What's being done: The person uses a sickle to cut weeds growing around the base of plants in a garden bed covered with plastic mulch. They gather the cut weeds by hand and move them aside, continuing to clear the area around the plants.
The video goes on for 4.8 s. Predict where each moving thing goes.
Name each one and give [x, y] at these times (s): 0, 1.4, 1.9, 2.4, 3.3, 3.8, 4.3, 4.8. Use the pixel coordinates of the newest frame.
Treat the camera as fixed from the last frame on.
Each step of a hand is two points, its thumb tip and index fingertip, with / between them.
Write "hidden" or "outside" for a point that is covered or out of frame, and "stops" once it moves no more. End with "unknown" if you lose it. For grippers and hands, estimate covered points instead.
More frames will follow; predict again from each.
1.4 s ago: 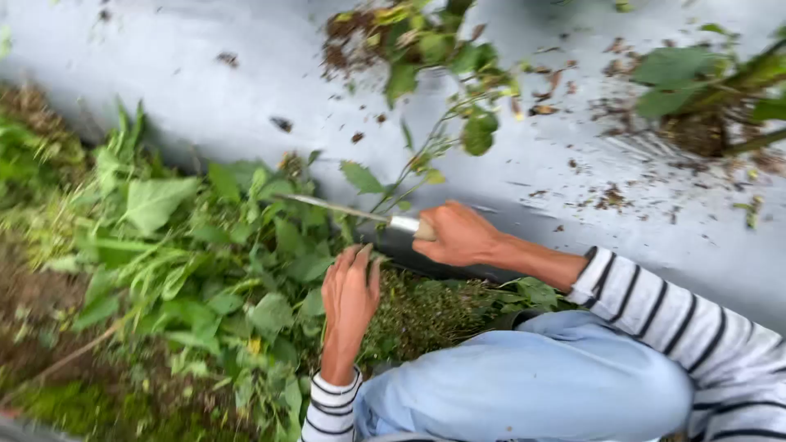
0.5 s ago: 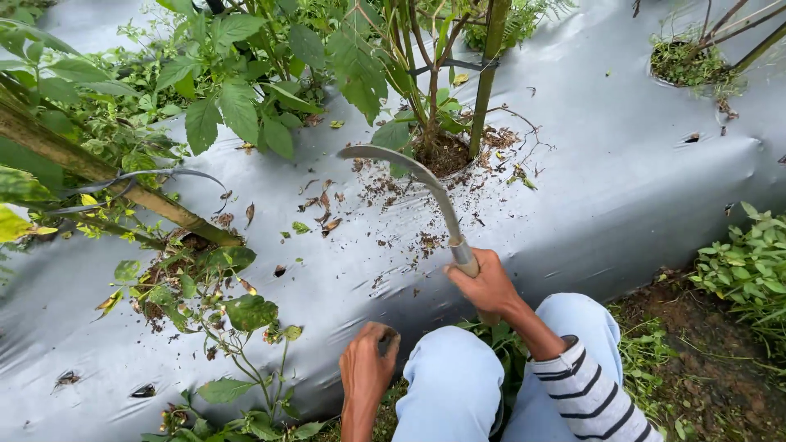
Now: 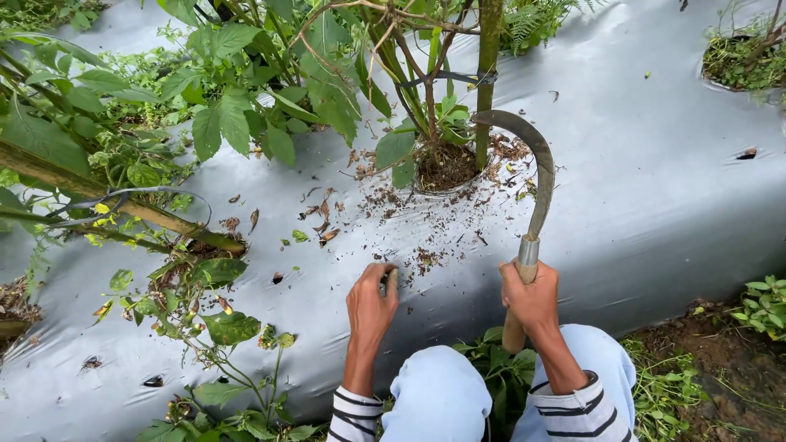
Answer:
sickle with wooden handle: [536, 223] [504, 224] [513, 231] [507, 242] [505, 258] [477, 254] [452, 258] [456, 264]
tall leafy weed: [362, 49] [362, 49] [323, 66] [257, 114] [238, 178] [251, 162] [224, 151] [220, 154]
left hand: [393, 273]/[397, 269] [410, 121]/[416, 136] [391, 109]/[389, 108] [371, 145]/[367, 134] [401, 226]/[398, 214] [399, 201]/[398, 193] [375, 189]/[361, 182] [367, 186]/[355, 179]
right hand: [504, 264]/[505, 282] [482, 264]/[485, 281] [490, 264]/[498, 281] [491, 276]/[497, 292] [477, 293]/[475, 305] [452, 285]/[457, 301] [441, 277]/[436, 306] [451, 286]/[451, 308]

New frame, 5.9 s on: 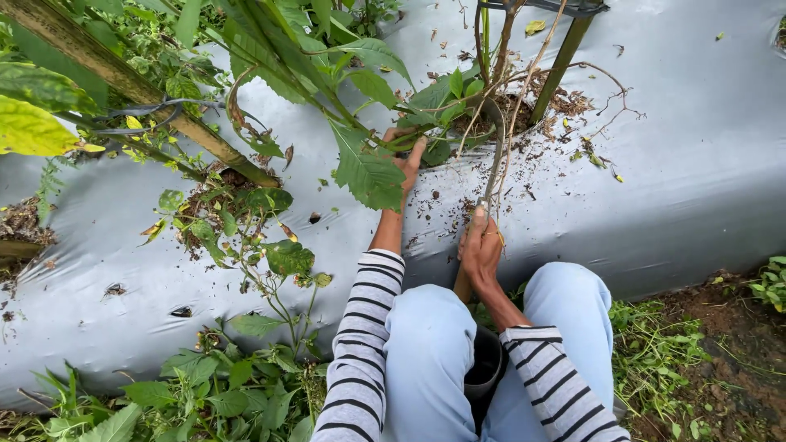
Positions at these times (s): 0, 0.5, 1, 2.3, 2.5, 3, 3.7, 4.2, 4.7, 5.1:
sickle with wooden handle: [488, 195] [474, 156] [480, 158] [484, 160] [487, 157] [499, 177] [511, 181] [528, 186] [554, 203] [548, 213]
tall leafy weed: [307, 86] [310, 89] [326, 85] [305, 84] [314, 85] [334, 106] [323, 100] [321, 95] [337, 117] [361, 105]
left hand: [423, 134]/[411, 116] [428, 143]/[413, 117] [425, 141]/[415, 126] [395, 136]/[400, 129] [396, 129]/[397, 123] [414, 161]/[417, 160] [432, 156]/[432, 157] [403, 156]/[402, 166] [454, 198]/[454, 196] [464, 198]/[438, 179]
right hand: [483, 210]/[468, 225] [469, 171]/[447, 190] [471, 190]/[457, 205] [483, 190]/[470, 214] [483, 185]/[470, 207] [494, 202]/[481, 228] [509, 210]/[495, 234] [520, 215]/[507, 241] [547, 243]/[535, 269] [542, 252]/[530, 276]

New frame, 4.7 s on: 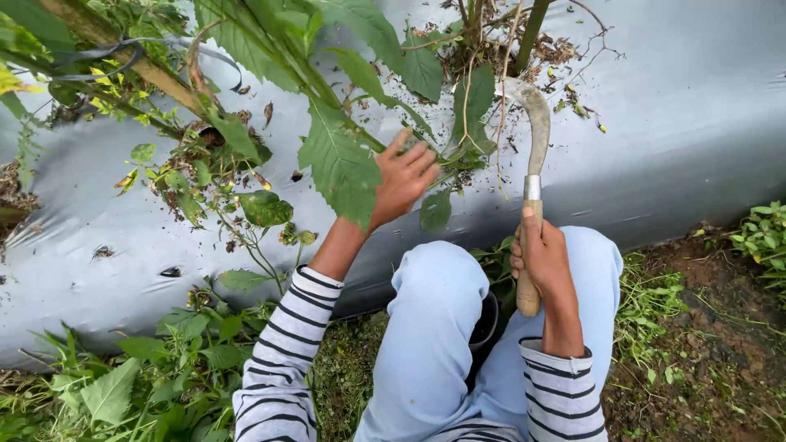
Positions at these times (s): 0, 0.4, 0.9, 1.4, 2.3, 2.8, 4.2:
sickle with wooden handle: [534, 169] [528, 180] [543, 182] [395, 184] [239, 369] [255, 345] [324, 326]
tall leafy weed: [313, 86] [339, 73] [303, 130] [296, 174] [260, 256] [252, 230] [278, 247]
left hand: [432, 167]/[432, 164] [443, 167]/[417, 148] [371, 250]/[368, 269] [334, 350]/[322, 355] outside/[215, 439] [219, 440]/outside outside
right hand: [527, 211]/[515, 237] [522, 220]/[510, 245] [522, 227]/[521, 237] [443, 227]/[445, 195] [273, 366]/[269, 348] [285, 349]/[294, 326] [355, 331]/[365, 315]

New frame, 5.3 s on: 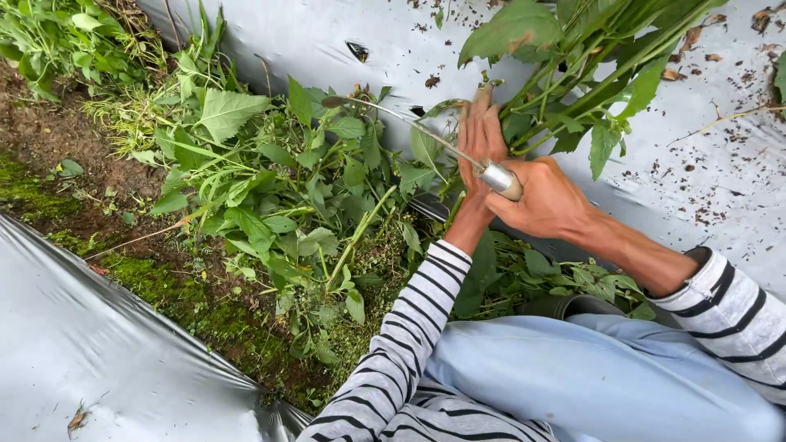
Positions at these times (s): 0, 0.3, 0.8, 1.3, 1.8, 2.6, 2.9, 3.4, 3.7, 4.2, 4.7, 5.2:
sickle with wooden handle: [467, 158] [452, 158] [456, 172] [438, 204] [429, 195] [405, 202] [397, 195] [448, 200] [453, 193] [499, 150] [493, 142] [469, 168]
tall leafy weed: [577, 80] [504, 78] [475, 104] [450, 139] [420, 166] [420, 111] [422, 96] [487, 111] [487, 111] [487, 111] [538, 86] [413, 114]
left hand: [509, 133]/[494, 100] [449, 183]/[432, 152] [379, 237]/[363, 224] [347, 273]/[333, 266] [318, 274]/[303, 255] [332, 243]/[327, 237] [330, 242]/[325, 232] [324, 251]/[315, 242] [358, 273]/[326, 234] [435, 202]/[391, 136] [460, 194]/[446, 160] [353, 242]/[316, 227]
right hand: [490, 194]/[502, 196] [477, 197]/[495, 201] [479, 212]/[506, 216] [470, 227]/[490, 223] [464, 220]/[480, 213] [443, 233]/[458, 232] [420, 219]/[437, 223] [478, 234]/[493, 231] [478, 224]/[493, 224] [501, 195]/[514, 203] [498, 186]/[510, 194] [484, 201]/[493, 204]

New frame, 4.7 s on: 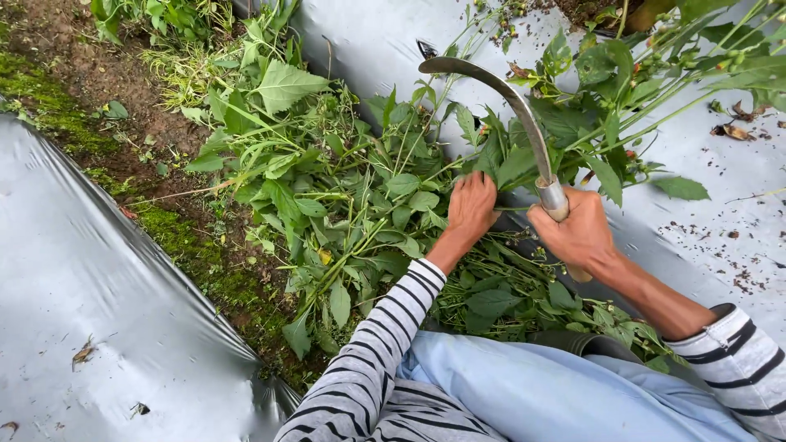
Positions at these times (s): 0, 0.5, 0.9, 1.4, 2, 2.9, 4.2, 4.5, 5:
sickle with wooden handle: [545, 169] [514, 189] [489, 217] [461, 220] [485, 204] [650, 128] [634, 217] outside outside
tall leafy weed: [596, 123] [475, 126] [460, 137] [451, 127] [572, 109] [537, 108] [460, 211] hidden hidden
left hand: [494, 213]/[489, 177] [389, 240]/[353, 217] [353, 240]/[342, 243] [330, 248]/[328, 250] [362, 263]/[326, 250] [510, 172]/[495, 163] [613, 285]/[613, 281] [642, 339]/[632, 333] [658, 406]/[654, 399]
right hand: [541, 213]/[552, 223] [522, 225]/[532, 230] [490, 240]/[499, 249] [490, 245]/[504, 257] [500, 245]/[522, 252] [620, 189]/[632, 210] [658, 260]/[684, 265] outside outside

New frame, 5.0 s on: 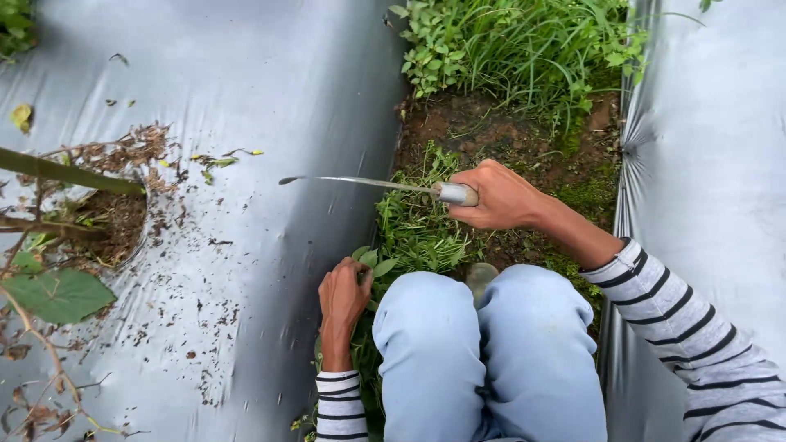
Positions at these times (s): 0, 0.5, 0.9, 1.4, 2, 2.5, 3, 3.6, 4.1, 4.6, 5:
sickle with wooden handle: [420, 189] [515, 180] [500, 193] [474, 227] [464, 234] [518, 215] [495, 209] [478, 211] [486, 192] [479, 196] [468, 193]
pile of small cut weeds: [424, 221] [424, 221] [424, 221] [426, 237] [421, 237] [431, 231] [430, 245] [429, 235] stops
left hand: [369, 272]/[366, 272] [423, 284]/[412, 261] [425, 283]/[417, 243] [426, 281]/[421, 232] [419, 239]/[425, 229] [414, 225]/[426, 198] [424, 241]/[429, 214] [428, 229]/[438, 203] [427, 226]/[436, 203] [429, 234]/[437, 206] [457, 268]/[434, 207]
right hand: [451, 209]/[459, 208] [514, 218]/[525, 228] [499, 223]/[502, 228] [486, 256]/[489, 255] [475, 261]/[476, 259] [505, 249]/[508, 249] [490, 247]/[490, 246] [492, 250]/[493, 246] [491, 231]/[495, 219] [491, 234]/[493, 224] [484, 232]/[481, 224]

